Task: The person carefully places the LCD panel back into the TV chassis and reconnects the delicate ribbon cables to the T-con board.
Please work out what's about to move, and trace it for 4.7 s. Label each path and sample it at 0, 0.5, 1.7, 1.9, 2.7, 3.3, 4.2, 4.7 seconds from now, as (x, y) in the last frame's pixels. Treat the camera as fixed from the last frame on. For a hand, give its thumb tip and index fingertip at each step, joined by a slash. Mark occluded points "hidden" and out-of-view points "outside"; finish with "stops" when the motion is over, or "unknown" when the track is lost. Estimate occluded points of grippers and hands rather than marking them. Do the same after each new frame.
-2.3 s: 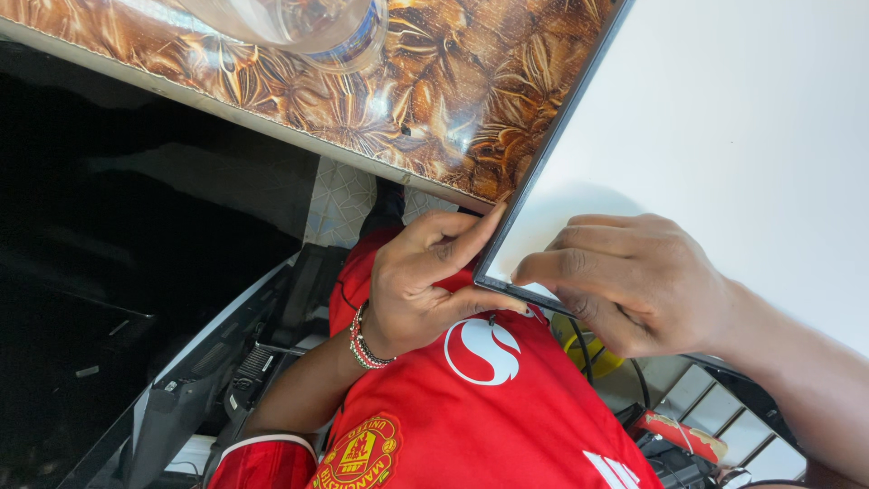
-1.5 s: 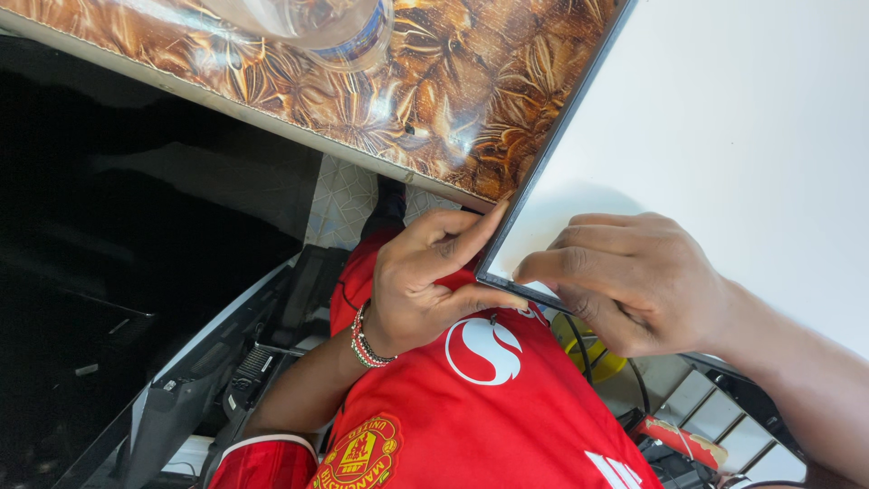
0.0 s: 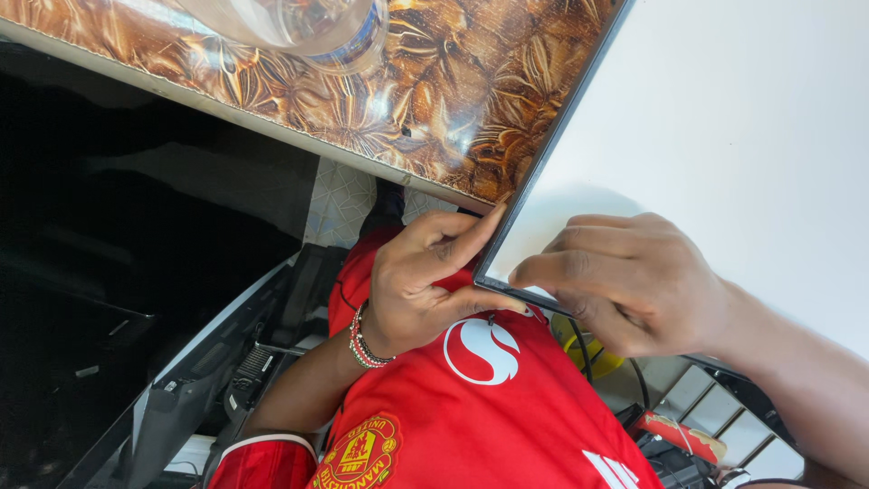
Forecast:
left hand: (518, 316)/(496, 220) (519, 313)/(498, 219) (518, 313)/(496, 218) (517, 313)/(497, 220) (516, 312)/(496, 220) (515, 312)/(497, 219) (505, 311)/(498, 228) (505, 303)/(497, 225)
right hand: (577, 277)/(525, 286) (565, 286)/(521, 289) (561, 289)/(520, 282) (565, 295)/(520, 283) (579, 302)/(523, 295) (578, 299)/(524, 297) (558, 327)/(511, 307) (521, 294)/(520, 285)

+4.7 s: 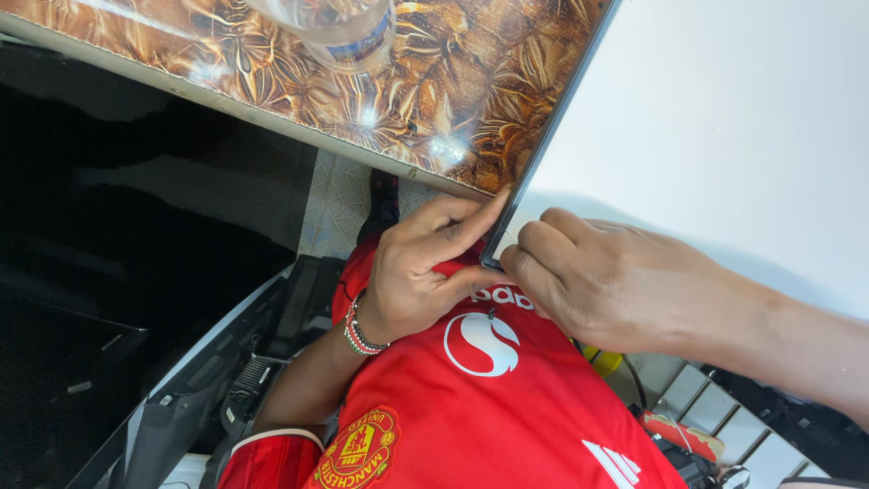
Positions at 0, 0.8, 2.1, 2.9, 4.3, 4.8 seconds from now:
small red blade tool: hidden hidden (679, 429) (692, 409) hidden hidden
left hand: (510, 283)/(501, 207) (533, 435)/(540, 333) (557, 359)/(553, 351) (680, 428)/(694, 359) (652, 393)/(649, 391) (559, 334)/(548, 310)
right hand: (525, 272)/(524, 264) (564, 391)/(560, 372) (697, 436)/(669, 427) (720, 410)/(657, 363) (640, 391)/(621, 385) (692, 346)/(668, 333)

